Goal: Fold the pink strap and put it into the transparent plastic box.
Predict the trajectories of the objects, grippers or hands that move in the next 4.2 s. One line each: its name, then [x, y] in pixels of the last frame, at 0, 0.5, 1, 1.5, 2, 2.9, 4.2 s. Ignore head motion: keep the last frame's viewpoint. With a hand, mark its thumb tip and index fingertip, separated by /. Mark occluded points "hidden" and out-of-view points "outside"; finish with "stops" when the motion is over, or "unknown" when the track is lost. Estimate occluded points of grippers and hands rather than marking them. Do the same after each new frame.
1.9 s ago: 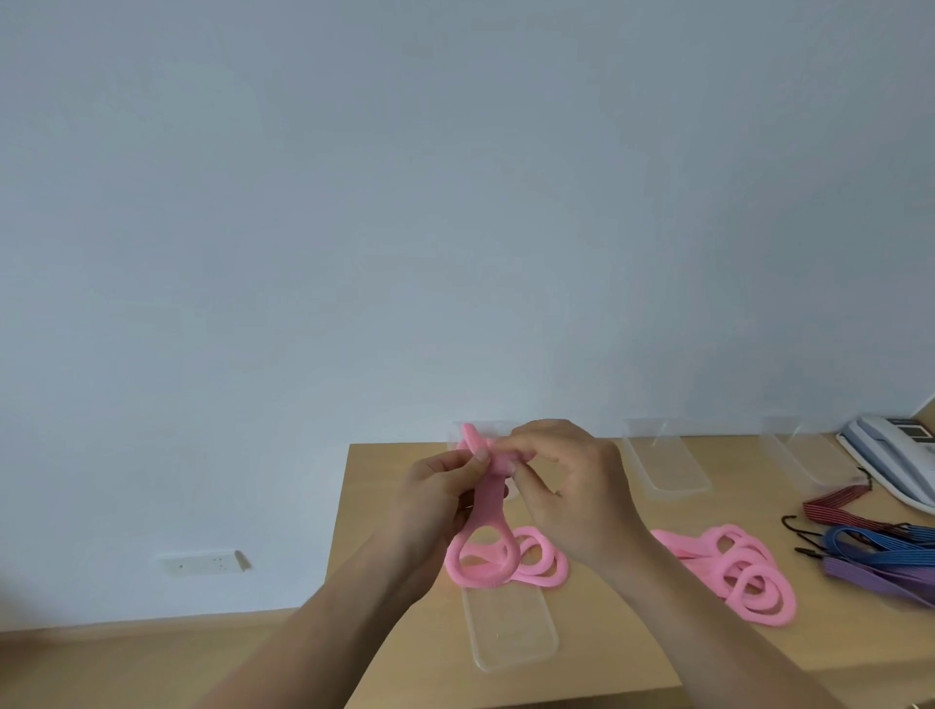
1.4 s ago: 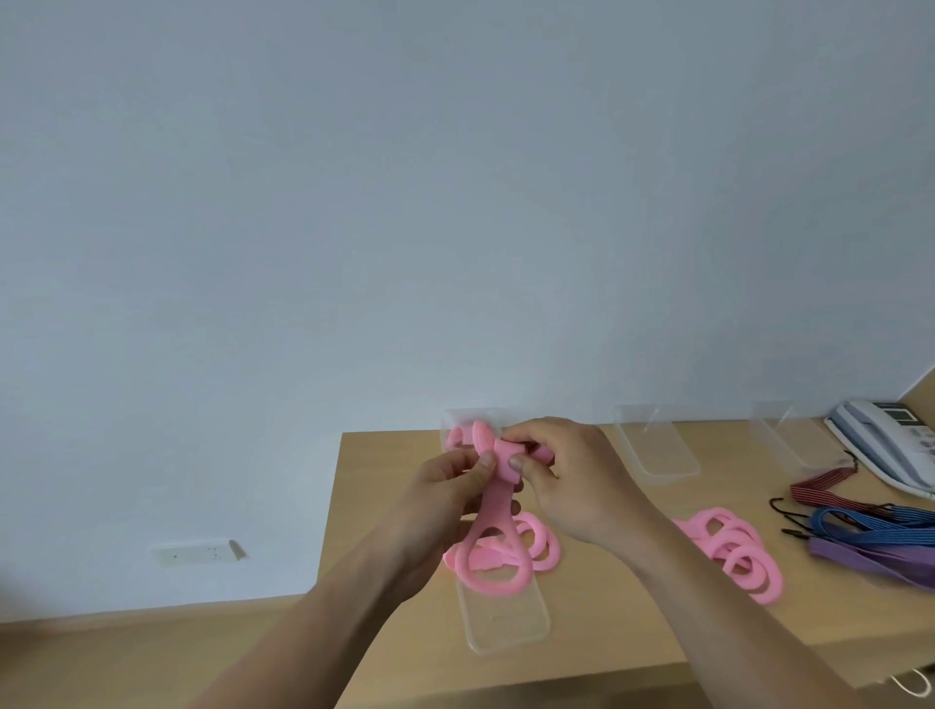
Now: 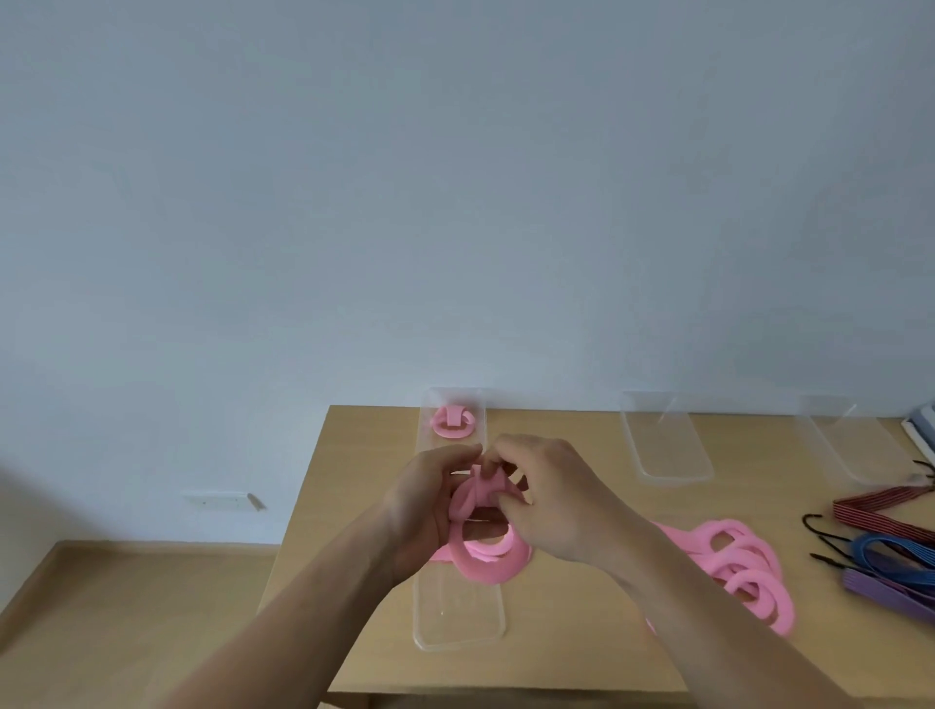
pink strap with ring handles: [486, 519] [507, 493] [477, 484] [432, 448] [438, 433] [443, 429] [458, 443]
pink strap with ring handles: [489, 548] [489, 548] [489, 548] [489, 548] [489, 548] [489, 548] [473, 525]
left hand: [487, 459]/[513, 478] [503, 450]/[531, 478] [477, 447]/[500, 479] [435, 424]/[450, 444] [425, 441]/[415, 437] [426, 457]/[420, 450] [454, 507]/[454, 483]
right hand: [500, 487]/[482, 478] [537, 482]/[518, 479] [496, 481]/[496, 481] [441, 449]/[435, 429] [445, 442]/[440, 428] [454, 445]/[448, 420] [487, 486]/[486, 480]

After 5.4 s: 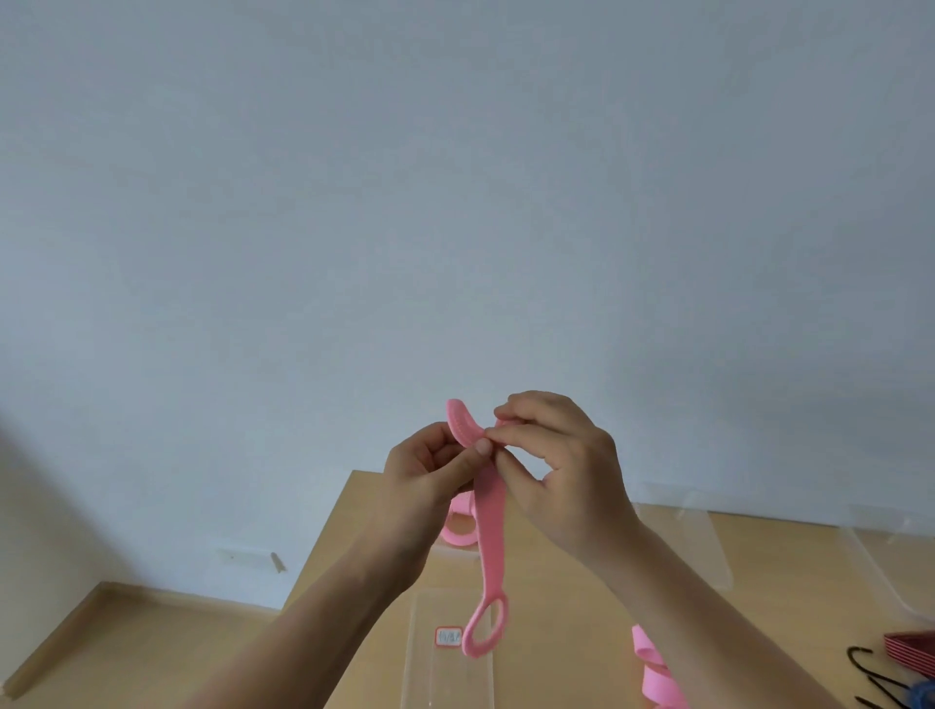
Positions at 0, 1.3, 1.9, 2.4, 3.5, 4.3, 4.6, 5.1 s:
pink strap with ring handles: [488, 523] [389, 542] [390, 543] [403, 552] [413, 548] [407, 555] stops
left hand: [483, 441]/[494, 442] [409, 473]/[424, 469] [402, 493]/[417, 461] [407, 495]/[407, 457] [429, 497]/[449, 506] [432, 501]/[445, 517] [422, 495]/[443, 515] [416, 510]/[435, 491]
right hand: [502, 439]/[498, 428] [431, 470]/[426, 477] [423, 473]/[412, 457] [428, 485]/[415, 484] [442, 494]/[430, 491] [441, 488]/[440, 501] [445, 510]/[426, 500] [442, 508]/[426, 507]

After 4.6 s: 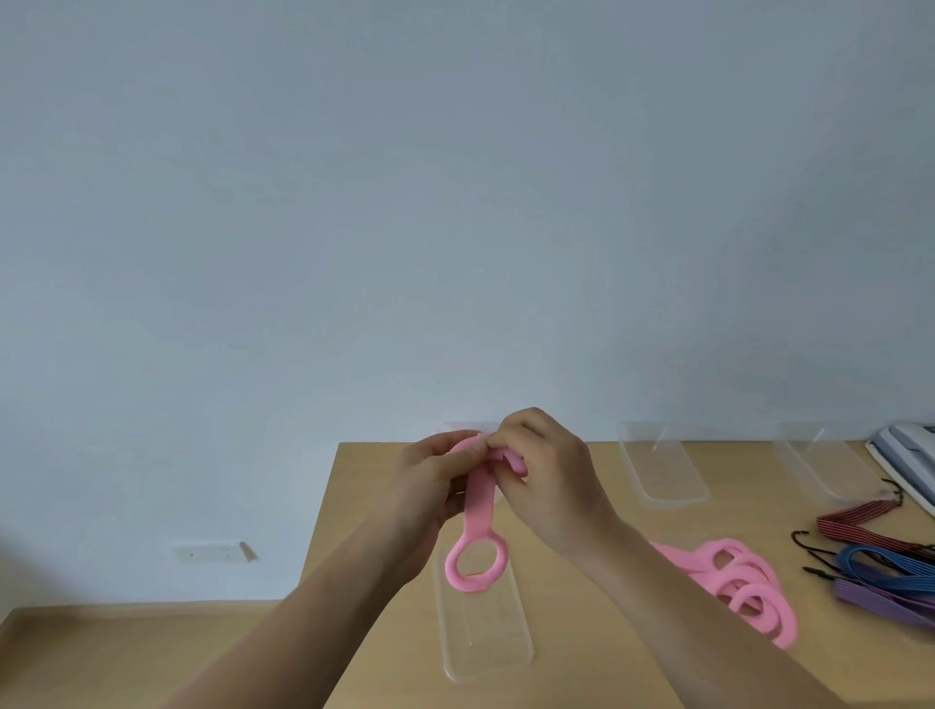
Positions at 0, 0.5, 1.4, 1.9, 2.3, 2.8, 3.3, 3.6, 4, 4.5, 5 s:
pink strap with ring handles: [479, 501] [476, 501] [483, 503] [481, 509] [478, 518] [479, 521] [482, 526] [475, 520] [441, 542] [428, 546] [457, 502]
left hand: [484, 445]/[503, 462] [482, 459]/[486, 441] [495, 461]/[483, 450] [492, 457]/[498, 474] [484, 474]/[493, 482] [480, 492]/[497, 481] [483, 502]/[498, 514] [468, 476]/[496, 491] [437, 495]/[464, 518] [422, 486]/[439, 513] [447, 460]/[455, 486]
right hand: [501, 457]/[485, 449] [502, 455]/[490, 455] [504, 446]/[495, 434] [504, 445]/[497, 434] [510, 459]/[499, 445] [499, 453]/[488, 440] [498, 469]/[484, 465] [479, 484]/[473, 469] [469, 513]/[444, 483] [444, 554]/[436, 527] [467, 512]/[468, 483]

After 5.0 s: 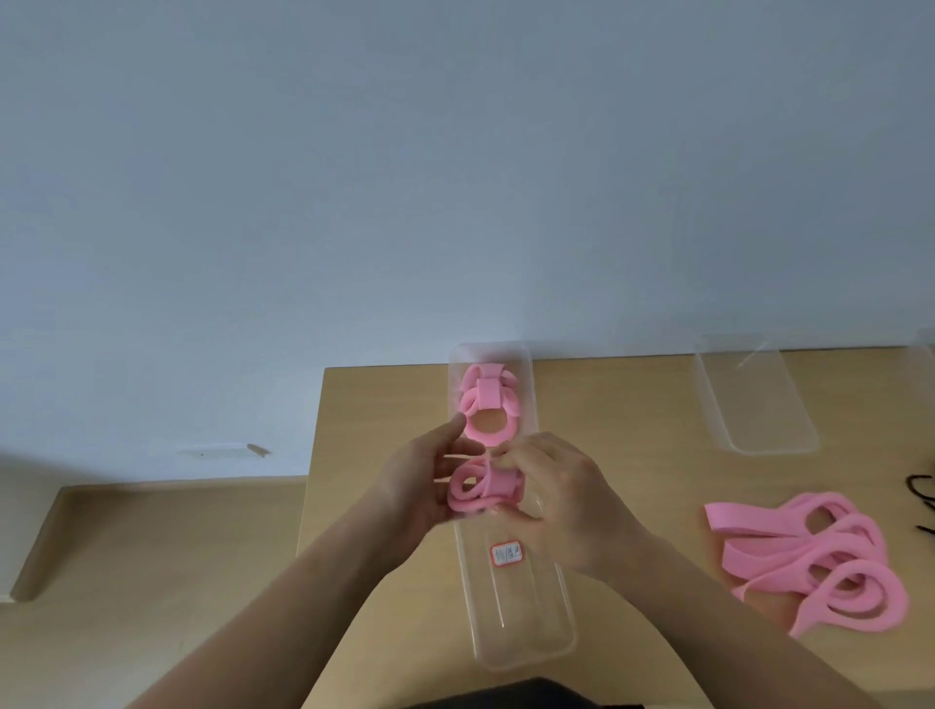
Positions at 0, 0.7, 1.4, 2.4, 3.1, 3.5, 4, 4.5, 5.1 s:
pink strap with ring handles: [484, 485] [484, 413] [493, 428] stops
pink strap with ring handles: [823, 596] [823, 596] [823, 596] [833, 583] outside outside outside [908, 662] [831, 594]
left hand: [468, 427]/[479, 456] [451, 439]/[452, 441] [486, 516]/[479, 486] [830, 611]/[799, 564] outside outside outside outside [921, 578]/[923, 526]
right hand: [499, 503]/[499, 467] [495, 447]/[493, 420] [531, 563]/[532, 514] [907, 575]/[912, 571] outside outside outside outside outside/[899, 507]

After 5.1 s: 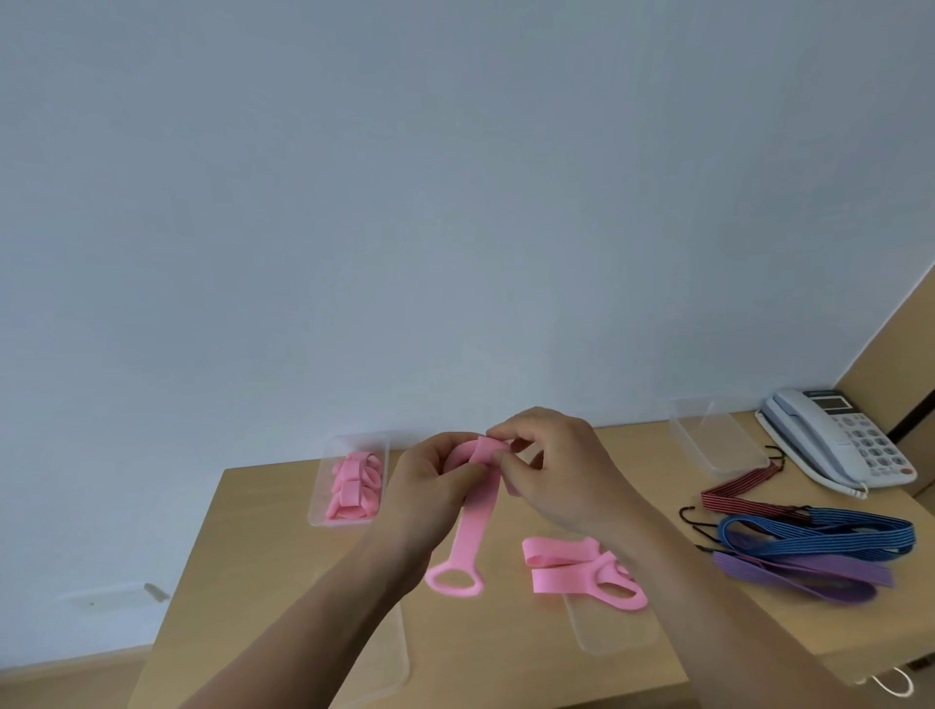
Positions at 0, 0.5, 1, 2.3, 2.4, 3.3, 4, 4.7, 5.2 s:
pink strap with ring handles: [475, 507] [471, 493] [469, 522] [471, 539] [473, 531] [456, 528] [424, 538] [403, 560] [438, 550]
left hand: [484, 469]/[501, 451] [478, 458]/[495, 473] [483, 462]/[502, 477] [441, 456]/[481, 490] [458, 463]/[483, 484] [471, 497]/[480, 486] [445, 483]/[465, 489] [419, 534]/[445, 553] [441, 477]/[482, 511]
right hand: [499, 451]/[483, 440] [493, 446]/[485, 445] [502, 453]/[492, 445] [493, 488]/[483, 477] [498, 491]/[480, 479] [483, 471]/[470, 475] [458, 492]/[441, 479] [431, 522]/[417, 514] [461, 521]/[450, 524]

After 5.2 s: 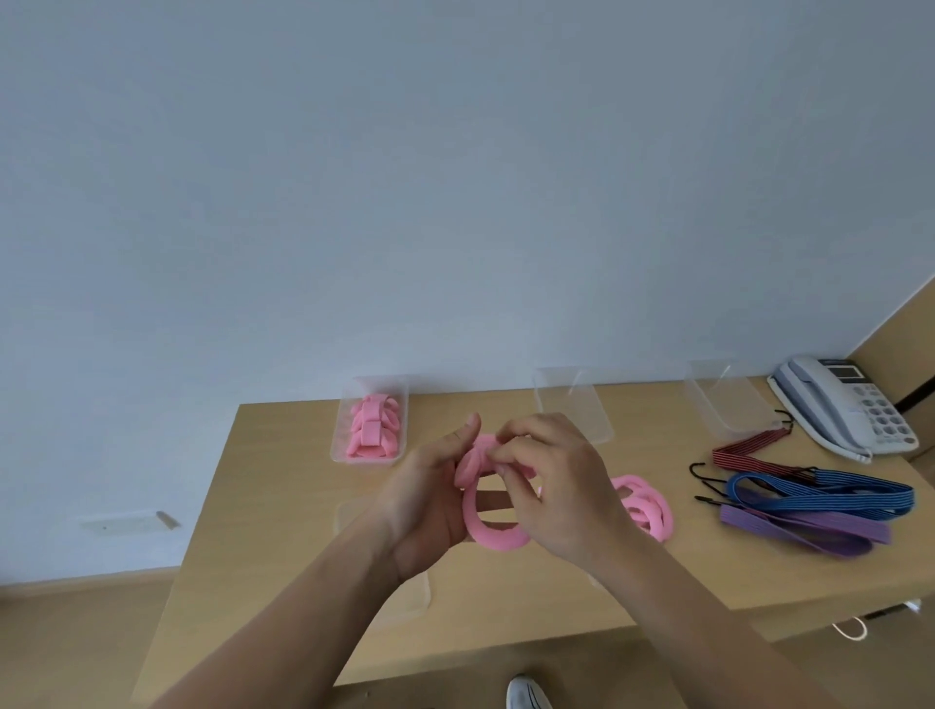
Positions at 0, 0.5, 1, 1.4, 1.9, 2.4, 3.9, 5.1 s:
pink strap with ring handles: [486, 485] [563, 467] [582, 439] [566, 385] [558, 390] [572, 386] hidden hidden
pink strap with ring handles: [578, 530] [578, 530] [578, 530] [578, 530] [578, 530] [578, 530] [596, 443] [623, 478]
left hand: [489, 416]/[524, 452] [555, 400]/[564, 432] [552, 403]/[555, 429] [552, 416]/[544, 425] [550, 425]/[543, 433] [556, 463]/[550, 459] [628, 399]/[644, 387] [670, 412]/[652, 446]
right hand: [503, 461]/[493, 462] [574, 468]/[570, 454] [585, 458]/[588, 432] [584, 398]/[572, 386] [567, 405]/[562, 387] [626, 469]/[636, 455] [648, 384]/[643, 374] [650, 421]/[659, 433]

